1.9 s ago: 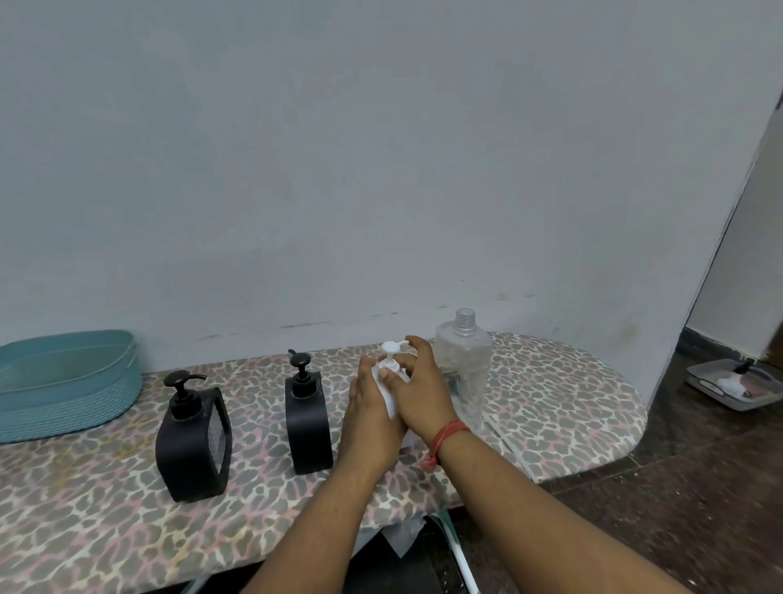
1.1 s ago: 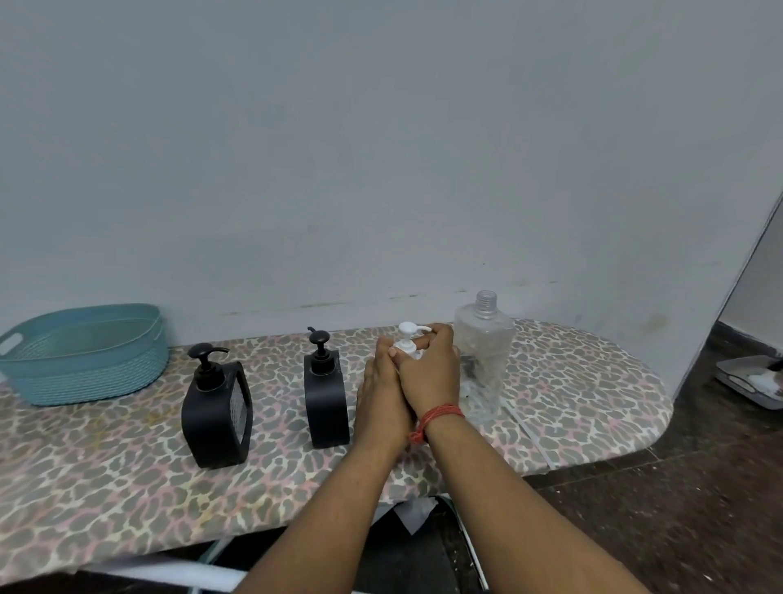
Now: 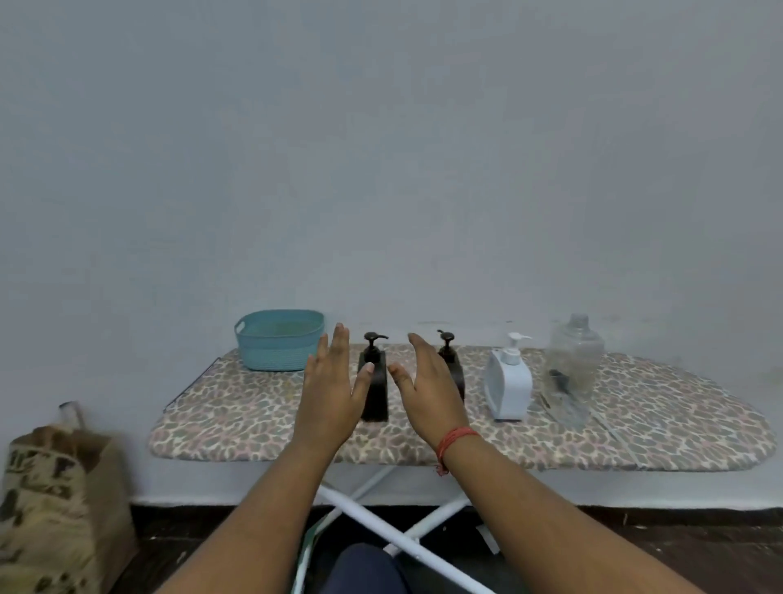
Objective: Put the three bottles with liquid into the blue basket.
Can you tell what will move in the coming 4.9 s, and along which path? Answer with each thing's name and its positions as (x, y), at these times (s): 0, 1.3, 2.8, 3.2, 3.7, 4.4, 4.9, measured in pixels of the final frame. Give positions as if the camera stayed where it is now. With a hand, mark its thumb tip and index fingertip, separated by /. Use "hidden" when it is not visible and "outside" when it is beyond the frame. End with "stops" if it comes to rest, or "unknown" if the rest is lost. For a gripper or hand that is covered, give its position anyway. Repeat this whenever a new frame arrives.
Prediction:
black pump bottle: (373, 382) (265, 300) (255, 319) stops
black pump bottle: (451, 367) (451, 367) (451, 367) (451, 367) (438, 370) (286, 286) (278, 313)
left hand: (369, 363)/(342, 324) (256, 293)/(263, 286) (382, 330)/(362, 301) (435, 361)/(413, 346) (435, 361)/(438, 346) (287, 284)/(292, 283) (272, 319)/(273, 326)
right hand: (391, 361)/(411, 331) (262, 297)/(273, 285) (420, 322)/(427, 311) (460, 373)/(472, 357) (444, 368)/(436, 361) (293, 304)/(288, 274) (282, 323)/(285, 318)

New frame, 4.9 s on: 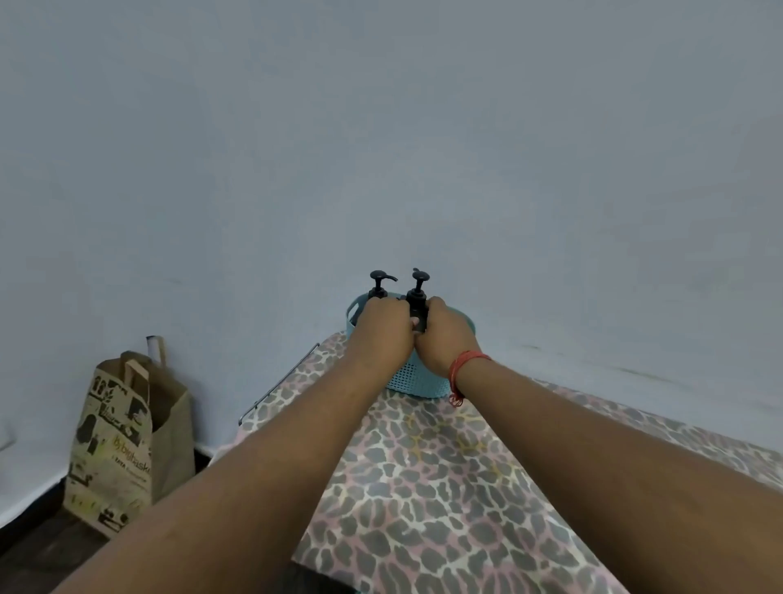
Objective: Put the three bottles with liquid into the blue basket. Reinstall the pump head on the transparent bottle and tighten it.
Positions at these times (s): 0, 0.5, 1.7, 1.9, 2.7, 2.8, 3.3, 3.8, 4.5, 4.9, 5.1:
white plastic bottle: outside outside outside outside (610, 373) (550, 329) (445, 314) (446, 336) stops
white pump head: outside outside outside outside (631, 312) (571, 271) (455, 273) (449, 301) (458, 302) stops
left hand: (406, 316)/(404, 324) (394, 334)/(389, 314) outside outside (604, 372)/(618, 349) (544, 322)/(557, 304) (445, 312)/(446, 292) (435, 337)/(432, 328) (570, 453)/(541, 374) outside outside
right hand: (421, 327)/(423, 318) (427, 339)/(423, 301) outside outside (593, 403)/(601, 365) (533, 359)/(550, 320) (443, 330)/(457, 287) (455, 339)/(454, 325) (622, 499)/(629, 423) outside outside

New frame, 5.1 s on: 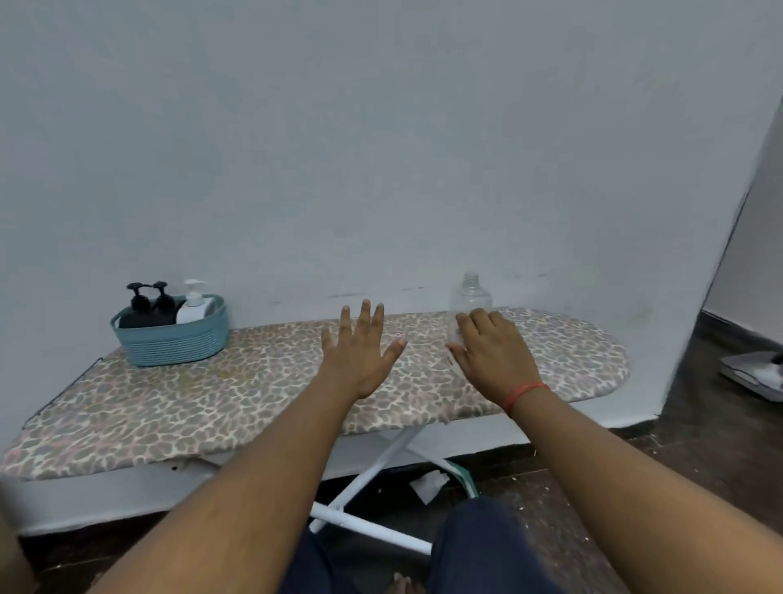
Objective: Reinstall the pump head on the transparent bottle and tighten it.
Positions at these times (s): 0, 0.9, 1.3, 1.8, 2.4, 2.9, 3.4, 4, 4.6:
transparent plastic bottle: (470, 306) (406, 315) (346, 328) stops
black pump head with tube: (468, 340) (468, 340) (468, 340) (464, 338) (461, 335) (434, 278) (438, 203) (383, 187) (370, 164)
left hand: (403, 337)/(380, 303) (410, 319)/(385, 292) (349, 329)/(328, 299) (346, 301)/(320, 267) (460, 365)/(449, 330) (418, 330)/(406, 286) (316, 311)/(289, 275) (325, 311)/(295, 281) (336, 308)/(307, 279)
right hand: (452, 342)/(464, 320) (416, 328)/(423, 311) (358, 342)/(359, 322) (432, 329)/(438, 320) (469, 339)/(464, 332) (429, 280)/(444, 274) (418, 206)/(423, 209) (373, 193)/(382, 182) (360, 171)/(369, 158)

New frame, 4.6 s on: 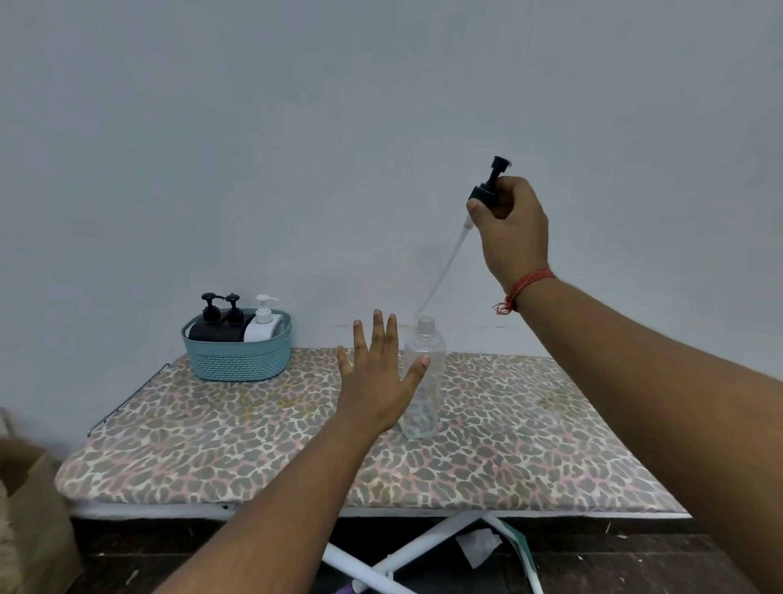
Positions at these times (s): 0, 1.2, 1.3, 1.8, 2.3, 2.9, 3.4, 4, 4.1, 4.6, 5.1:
black pump head with tube: (486, 194) (429, 310) (433, 311) (426, 313) stops
left hand: (423, 355)/(390, 314) (448, 349)/(408, 311) (445, 352)/(417, 317) (430, 360)/(421, 325) (432, 361)/(418, 322) (423, 367)/(418, 321) (419, 368)/(415, 324) (425, 367)/(415, 325) (431, 365)/(413, 323) (446, 356)/(419, 322) (438, 349)/(423, 333)
right hand: (475, 202)/(487, 186) (423, 325)/(426, 310) (424, 325)/(431, 311) (418, 327)/(434, 317) (417, 327)/(435, 296) (419, 328)/(432, 297) (421, 326)/(421, 305) (423, 322)/(421, 310) stops

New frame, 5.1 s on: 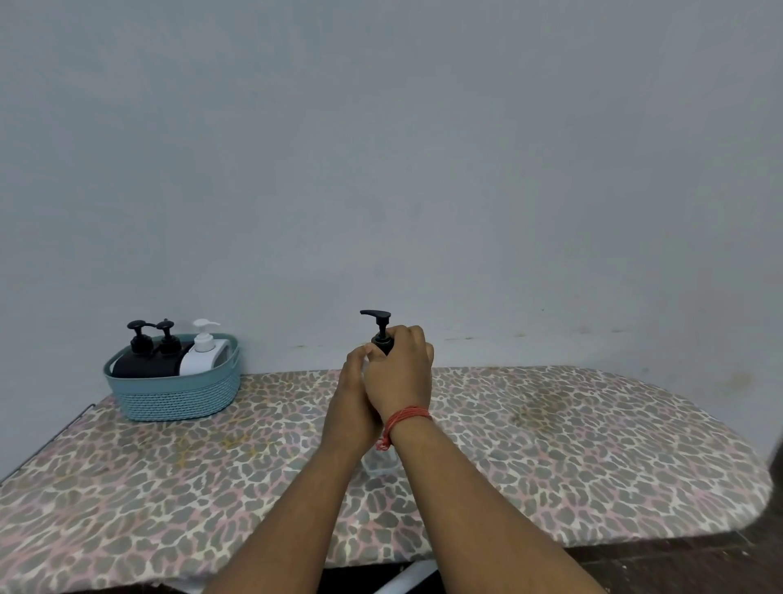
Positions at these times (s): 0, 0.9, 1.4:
transparent plastic bottle: (379, 414) (368, 405) (297, 369)
black pump head with tube: (382, 336) (368, 334) (294, 305)
left hand: (396, 375)/(381, 356) (367, 442)/(351, 388) (285, 407)/(282, 373)
right hand: (378, 347)/(378, 336) (362, 445)/(374, 406) (297, 417)/(306, 392)

